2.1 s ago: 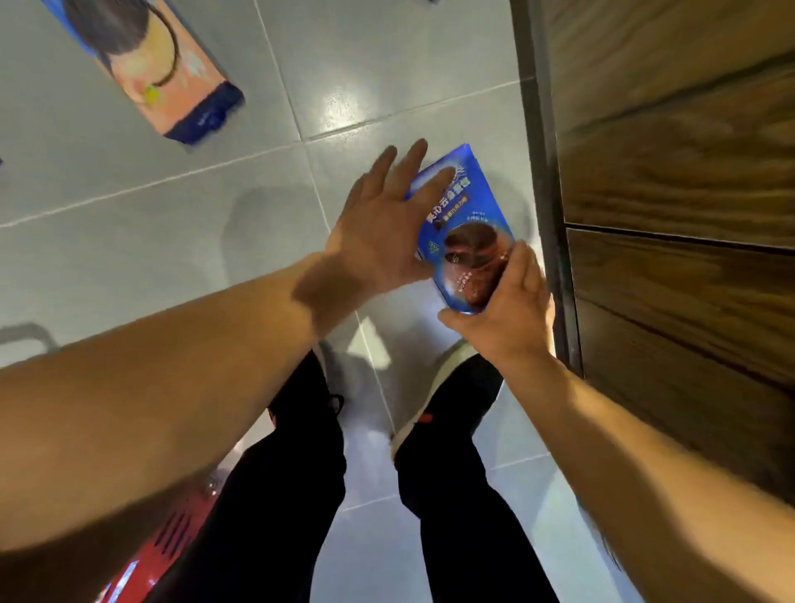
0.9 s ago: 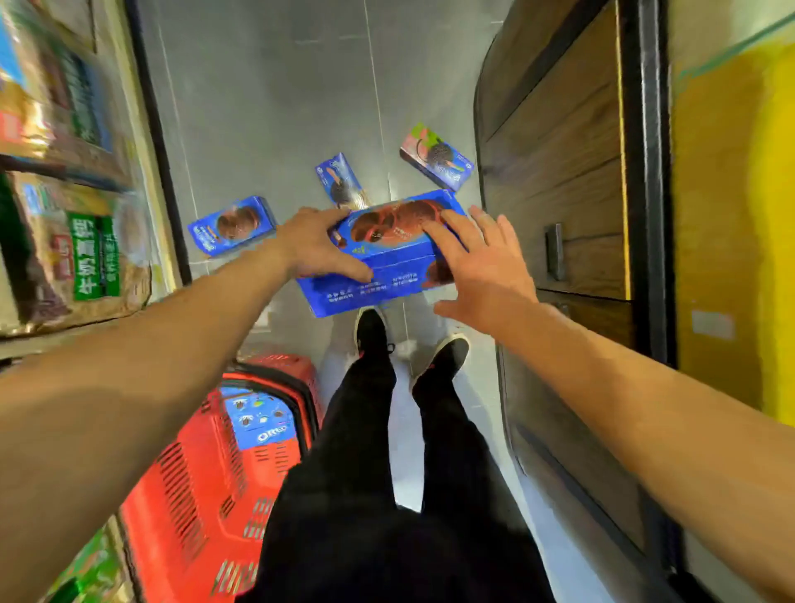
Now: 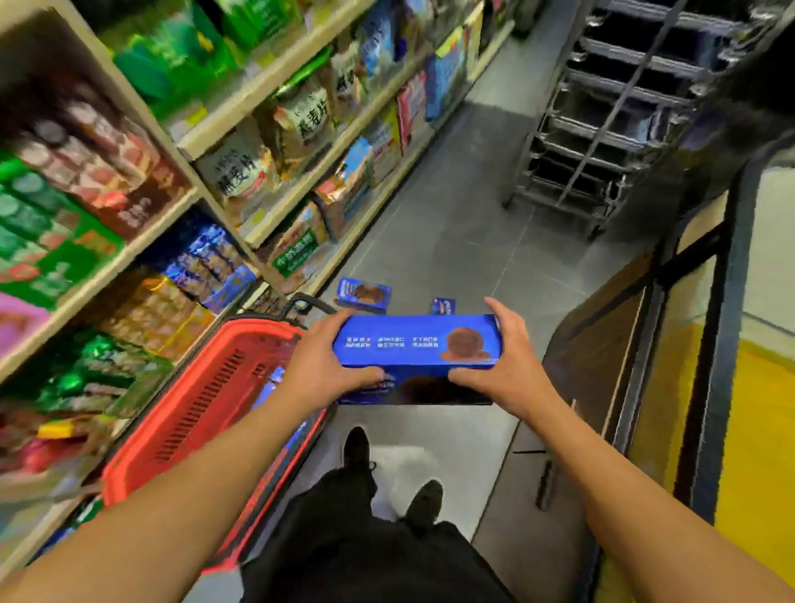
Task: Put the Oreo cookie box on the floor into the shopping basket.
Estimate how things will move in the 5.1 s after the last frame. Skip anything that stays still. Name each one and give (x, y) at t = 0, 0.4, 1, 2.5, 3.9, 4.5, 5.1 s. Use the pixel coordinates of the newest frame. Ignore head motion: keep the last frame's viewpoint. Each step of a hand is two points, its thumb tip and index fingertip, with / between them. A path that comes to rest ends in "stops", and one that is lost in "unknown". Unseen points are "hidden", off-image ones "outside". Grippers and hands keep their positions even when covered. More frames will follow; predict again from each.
blue Oreo chocolate cake box: (419, 354) (193, 491) outside (246, 458) (265, 466) stops
left hand: (383, 377)/(357, 315) (159, 547)/(108, 482) outside (226, 469)/(228, 430) (137, 501)/(161, 441) (281, 512)/(282, 434) (388, 306)/(381, 260)
right hand: (447, 378)/(479, 306) (230, 488)/(255, 383) outside/(55, 557) (251, 479)/(285, 457) (187, 527)/(246, 481) (357, 549)/(420, 489) (430, 337)/(468, 296)

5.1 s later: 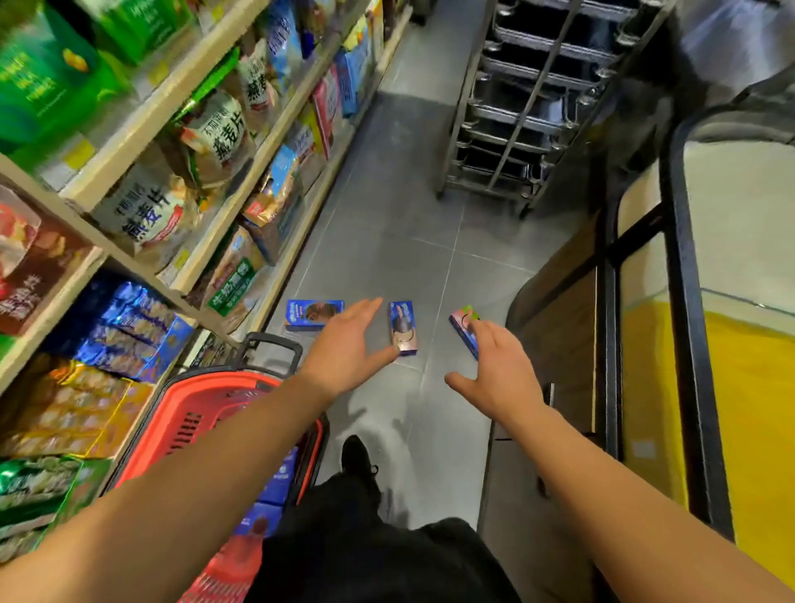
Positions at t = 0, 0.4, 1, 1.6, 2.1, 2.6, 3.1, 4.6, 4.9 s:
blue and peach Oreo box: (402, 327) (402, 327) (402, 327) (402, 324) (407, 306) (415, 227) (397, 195) outside outside
left hand: (397, 344)/(377, 294) (418, 273)/(400, 240) (411, 285)/(392, 275) (400, 334)/(392, 335) (401, 318)/(397, 314) (398, 208)/(378, 202) (365, 185)/(350, 162) outside outside
right hand: (444, 370)/(474, 318) (460, 293)/(477, 255) (438, 294)/(447, 280) (408, 339)/(413, 337) (411, 311)/(414, 321) (427, 233)/(440, 227) (430, 188)/(420, 171) outside/(120, 595) outside/(63, 601)

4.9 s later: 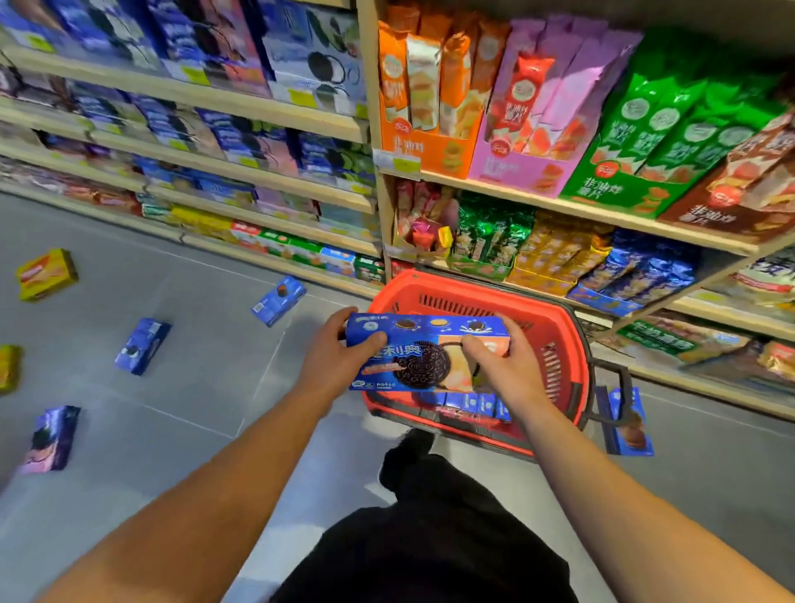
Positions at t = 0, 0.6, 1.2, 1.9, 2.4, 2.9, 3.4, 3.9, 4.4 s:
blue and peach Oreo box: (426, 352) (442, 292) (422, 330) (416, 361) (418, 365) (414, 358) stops
left hand: (385, 334)/(360, 311) (425, 258)/(422, 243) (421, 308)/(442, 299) (413, 341)/(430, 333) (415, 349)/(433, 336) (416, 347)/(427, 346) (409, 353)/(438, 344) (465, 488)/(510, 462) (700, 582)/(742, 553)
right hand: (468, 338)/(495, 313) (471, 304)/(497, 310) (416, 352)/(433, 366) (406, 369)/(418, 387) (406, 372)/(418, 402) (408, 358)/(422, 382) (398, 377)/(434, 403) (441, 539)/(505, 587) outside

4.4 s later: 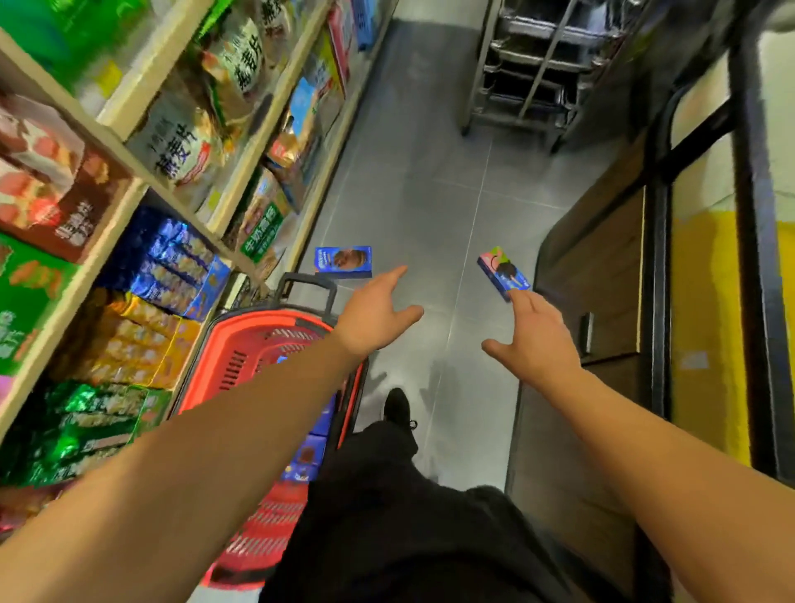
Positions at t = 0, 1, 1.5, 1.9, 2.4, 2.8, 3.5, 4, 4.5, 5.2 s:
green, pink and blue Oreo box: (504, 272) (504, 272) (504, 272) (505, 269) (494, 262) (497, 179) (488, 89) (427, 164) (350, 475) (213, 589)
left hand: (419, 307)/(400, 266) (504, 191)/(497, 172) (491, 246)/(493, 226) (488, 269)/(507, 246) (482, 259)/(490, 241) (493, 166)/(484, 165) (465, 68)/(451, 91) (398, 186)/(380, 183) (327, 539)/(304, 547) outside
right hand: (483, 338)/(511, 292) (526, 213)/(542, 202) (504, 260)/(519, 255) (497, 283)/(524, 269) (499, 275)/(512, 258) (509, 187)/(513, 174) (523, 88)/(511, 68) (428, 126)/(414, 102) (320, 431)/(298, 391) (173, 541)/(192, 495)

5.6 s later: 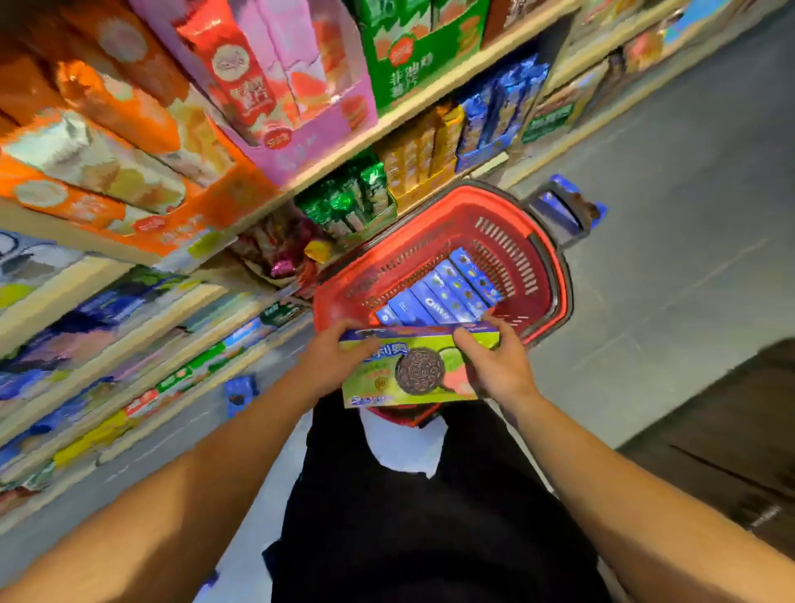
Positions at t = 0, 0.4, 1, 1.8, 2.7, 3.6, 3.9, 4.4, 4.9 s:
green, pink and blue Oreo box: (419, 364) (400, 366) (391, 340) (389, 351) (399, 374) (399, 374) hidden hidden hidden
left hand: (376, 340)/(367, 330) (377, 339)/(383, 315) (374, 329)/(383, 306) (377, 340)/(384, 322) (431, 397)/(446, 356) outside outside outside outside
right hand: (451, 332)/(470, 325) (423, 378)/(451, 379) (402, 358)/(425, 357) (392, 365)/(409, 368) (450, 447)/(498, 435) outside outside outside outside

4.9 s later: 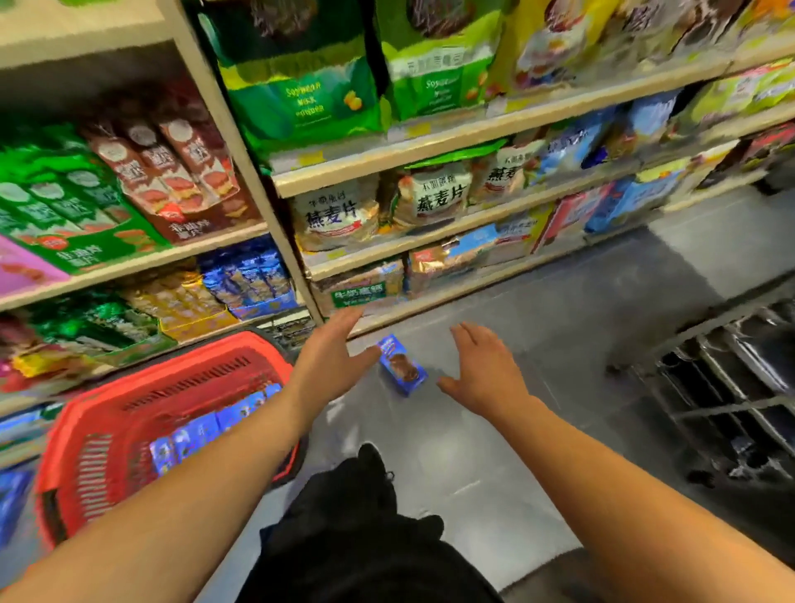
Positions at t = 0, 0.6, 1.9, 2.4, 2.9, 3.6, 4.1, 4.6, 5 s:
blue Oreo chocolate cake box: (400, 363) (400, 363) (395, 360) (414, 359) (433, 336) (464, 393) (426, 555) outside outside
left hand: (378, 347)/(361, 308) (391, 297)/(363, 288) (403, 376)/(395, 378) (418, 373)/(400, 372) (448, 359)/(410, 342) (492, 408)/(430, 469) outside outside outside
right hand: (433, 368)/(455, 323) (438, 303)/(433, 270) (408, 371)/(410, 370) (426, 355)/(427, 334) (449, 327)/(405, 308) (486, 367)/(405, 370) (443, 527)/(350, 499) (269, 600)/(219, 535) (102, 568)/(81, 504)

